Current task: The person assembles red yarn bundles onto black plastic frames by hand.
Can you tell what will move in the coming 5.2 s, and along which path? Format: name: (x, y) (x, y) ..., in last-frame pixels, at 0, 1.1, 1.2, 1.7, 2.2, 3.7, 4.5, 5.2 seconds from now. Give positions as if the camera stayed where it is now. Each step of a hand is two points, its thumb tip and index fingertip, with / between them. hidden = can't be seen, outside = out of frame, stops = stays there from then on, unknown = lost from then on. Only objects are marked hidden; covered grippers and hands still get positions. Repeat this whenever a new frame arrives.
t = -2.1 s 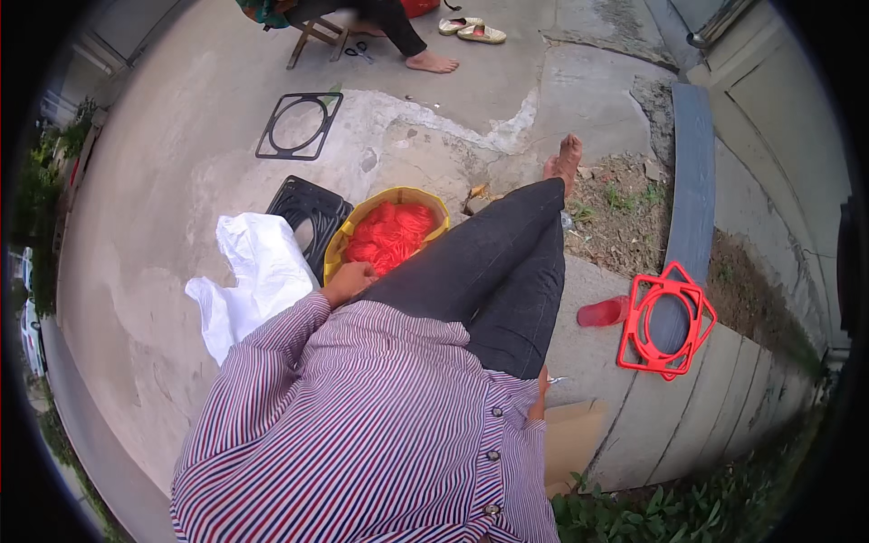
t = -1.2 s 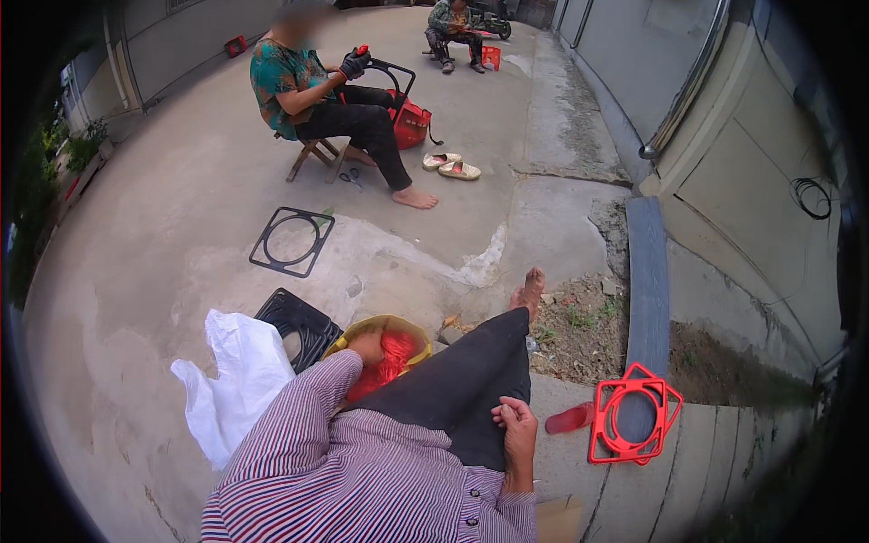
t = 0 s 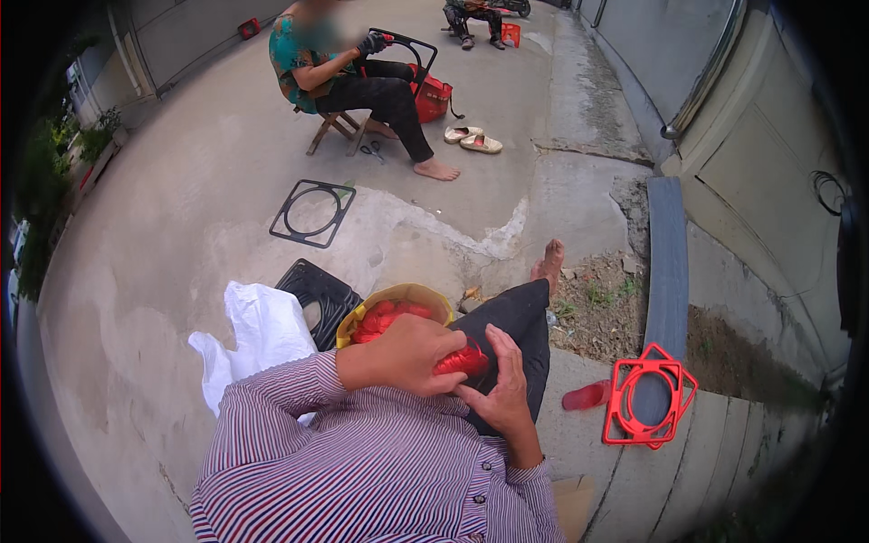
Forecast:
red yarn bundle: (459, 360) (403, 278) (367, 263) (444, 316) (460, 337) (510, 344) (553, 365) (580, 383)
short red yarn strand: hidden (489, 370) (451, 325) hidden hidden (411, 320) (411, 320) hidden
left hand: (457, 380)/(453, 351) (370, 215)/(370, 218) (344, 204)/(338, 210) (419, 264)/(416, 259) (432, 298)/(426, 287) (484, 346)/(480, 335) (501, 382)/(509, 316) (367, 317)/(368, 315)
right hand: (463, 378)/(489, 334) (530, 401)/(519, 384) (573, 420)/(571, 405) (509, 469)/(505, 464) (523, 361)/(531, 358) (693, 435)/(692, 417) (544, 354)/(530, 345) (624, 354)/(601, 350)

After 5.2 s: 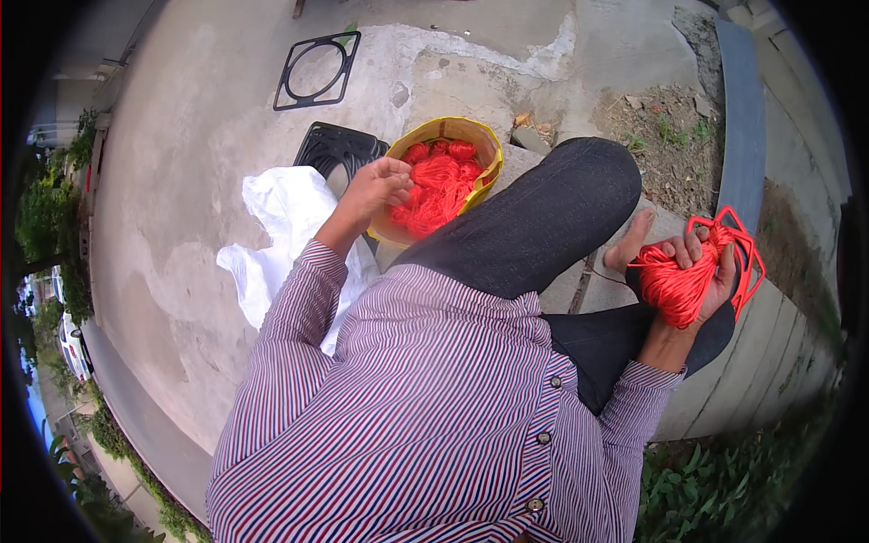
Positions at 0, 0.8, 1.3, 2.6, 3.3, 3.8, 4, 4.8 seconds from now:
red yarn bundle: (682, 276) (657, 268) (520, 261) (546, 269) (553, 234) (557, 271) (551, 265) (538, 240)
thin rubber band: hidden hidden (532, 166) (610, 253) (616, 268) (571, 276) (572, 270) (578, 255)
left hand: (406, 175)/(408, 172) (446, 181)/(444, 180) (533, 164)/(534, 169) (563, 289)/(591, 230) (550, 264)/(575, 203) (545, 289)/(583, 249) (540, 285)/(572, 245) (567, 245)/(577, 206)
right hand: (730, 247)/(707, 235) (698, 234)/(674, 221) (513, 259)/(537, 236) (628, 259)/(616, 252) (595, 292)/(626, 241) (543, 309)/(564, 250) (538, 310)/(575, 242) (588, 277)/(578, 286)

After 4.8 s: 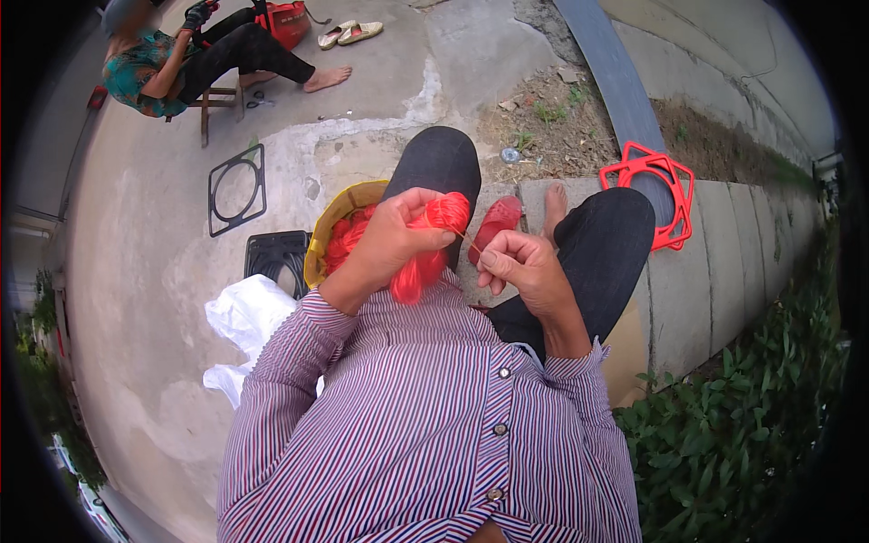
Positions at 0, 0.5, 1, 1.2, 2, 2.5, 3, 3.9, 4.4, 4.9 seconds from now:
red yarn bundle: (428, 244) (439, 230) (451, 285) (453, 265) (444, 266) (445, 259) (448, 250) (446, 273) (449, 239) (462, 274)
thin rubber band: (467, 240) (449, 255) (487, 244) (487, 244) (487, 244) hidden hidden hidden hidden hidden
left hand: (451, 236)/(449, 204) (457, 232)/(449, 202) (471, 289)/(480, 249) (457, 276)/(454, 248) (463, 238)/(474, 217) (469, 239)/(464, 220) (460, 218)/(467, 207) (452, 281)/(456, 256) (450, 211)/(451, 194) (467, 245)/(482, 217)
right hand: (484, 253)/(482, 266) (455, 308)/(454, 278) (499, 218)/(509, 230) (477, 237)/(480, 239) (507, 231)/(505, 241) (478, 249)/(483, 235) (483, 270)/(484, 258) (475, 237)/(478, 248) (456, 253)/(470, 215) (468, 251)/(470, 205)

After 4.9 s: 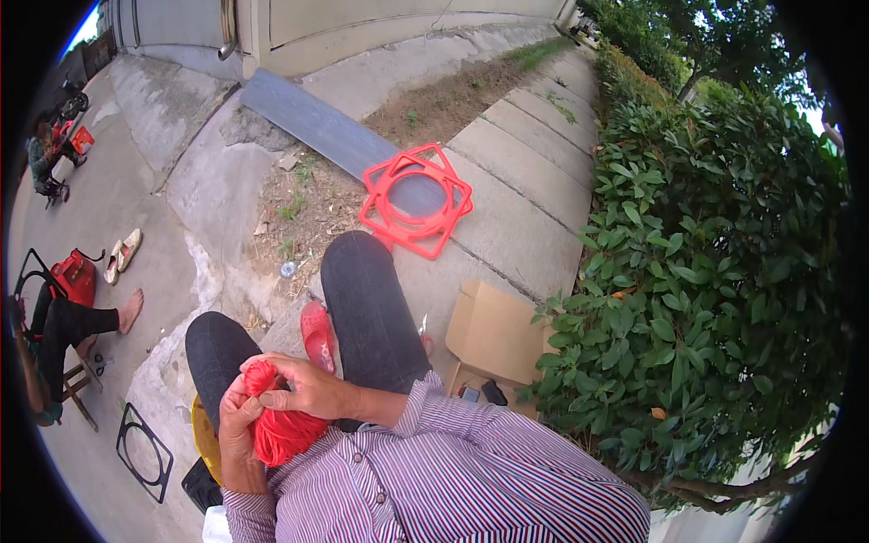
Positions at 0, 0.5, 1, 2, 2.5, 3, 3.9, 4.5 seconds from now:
red yarn bundle: (280, 418) (302, 412) (345, 325) (333, 330) (339, 327) (334, 329) (347, 338) (341, 342)
black plastic frame: (201, 486) (201, 486) (201, 486) (201, 486) (201, 486) (201, 486) (217, 514) (220, 519)
white woven sack: (216, 525) (216, 525) (216, 525) outside outside outside outside outside
left hand: (259, 400)/(260, 367) (290, 405)/(296, 374) (212, 488)/(211, 483) (324, 525)/(322, 532) (358, 524)/(354, 530) (362, 528)/(359, 535) (274, 491)/(246, 497) (284, 505)/(269, 507)
right hand: (263, 403)/(247, 365) (292, 416)/(257, 403) (336, 293)/(329, 297) (317, 301)/(315, 310) (325, 298)/(323, 308) (320, 301)/(318, 310) (333, 311)/(328, 319) (328, 316)/(321, 323)

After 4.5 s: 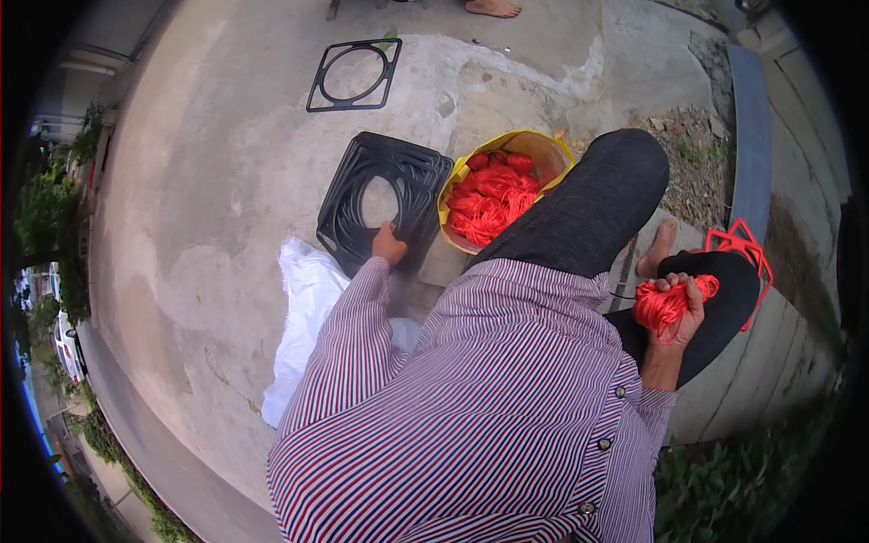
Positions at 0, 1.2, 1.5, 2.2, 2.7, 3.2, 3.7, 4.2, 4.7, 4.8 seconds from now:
red yarn bundle: (671, 303) (687, 292) (682, 297) (674, 293) (719, 288) (758, 276) (642, 265) (660, 267) (665, 267) (648, 257)
black plastic frame: (376, 201) (716, 221) (734, 246) (729, 200) (693, 223) (697, 251) (694, 230) (699, 231) (692, 229) (704, 237)
left hand: (406, 245)/(392, 229) (558, 262)/(605, 245) (560, 267)/(603, 255) (632, 239)/(629, 175) (628, 194)/(637, 200) (626, 222)/(631, 221) (629, 235)/(629, 230) (628, 238)/(628, 231) (623, 225)/(626, 185) (621, 221)/(621, 194)
right hand: (690, 284)/(683, 279) (689, 273)/(700, 251) (690, 277)/(691, 263) (687, 273)/(686, 267) (733, 256)/(732, 250) (790, 254)/(784, 258) (631, 246)/(640, 234) (655, 246)/(666, 224) (666, 238)/(672, 228) (650, 227)/(656, 219)

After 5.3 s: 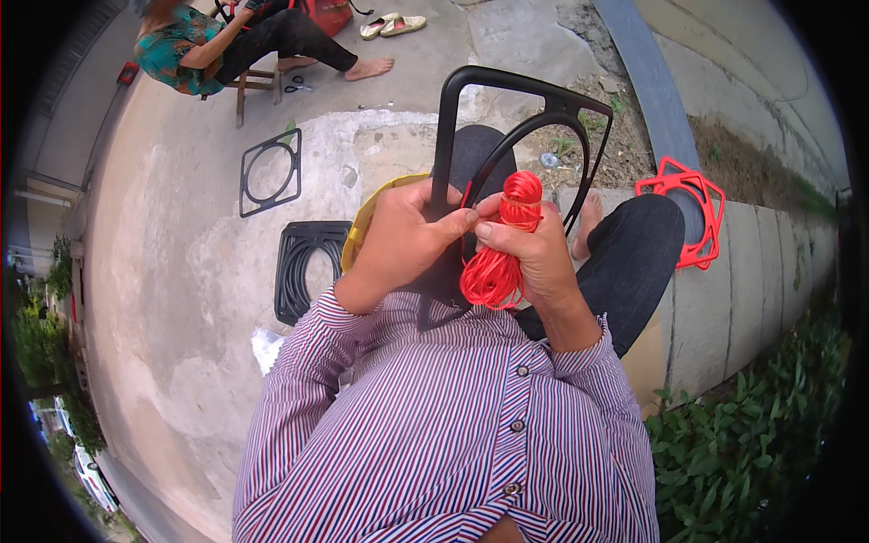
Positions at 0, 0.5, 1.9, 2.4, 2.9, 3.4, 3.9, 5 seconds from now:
red yarn bundle: (504, 244) (514, 221) (524, 204) (497, 183) (535, 146) (650, 288) (611, 227) (541, 203)
black plastic frame: (513, 187) (519, 196) (521, 218) (500, 208) (533, 232) (483, 211) (481, 206) (546, 228)
left hand: (467, 216)/(463, 211) (482, 229)/(480, 217) (498, 226)/(505, 203) (467, 214)/(486, 175) (499, 255)/(497, 241) (436, 205)/(436, 208) (448, 206)/(449, 202) (484, 251)/(485, 230)
right hand: (485, 225)/(484, 207) (494, 202)/(498, 192) (526, 181)/(531, 142) (571, 163)/(528, 147) (558, 129)/(531, 121) (691, 281)/(667, 252) (627, 244)/(623, 177) (583, 181)/(562, 166)

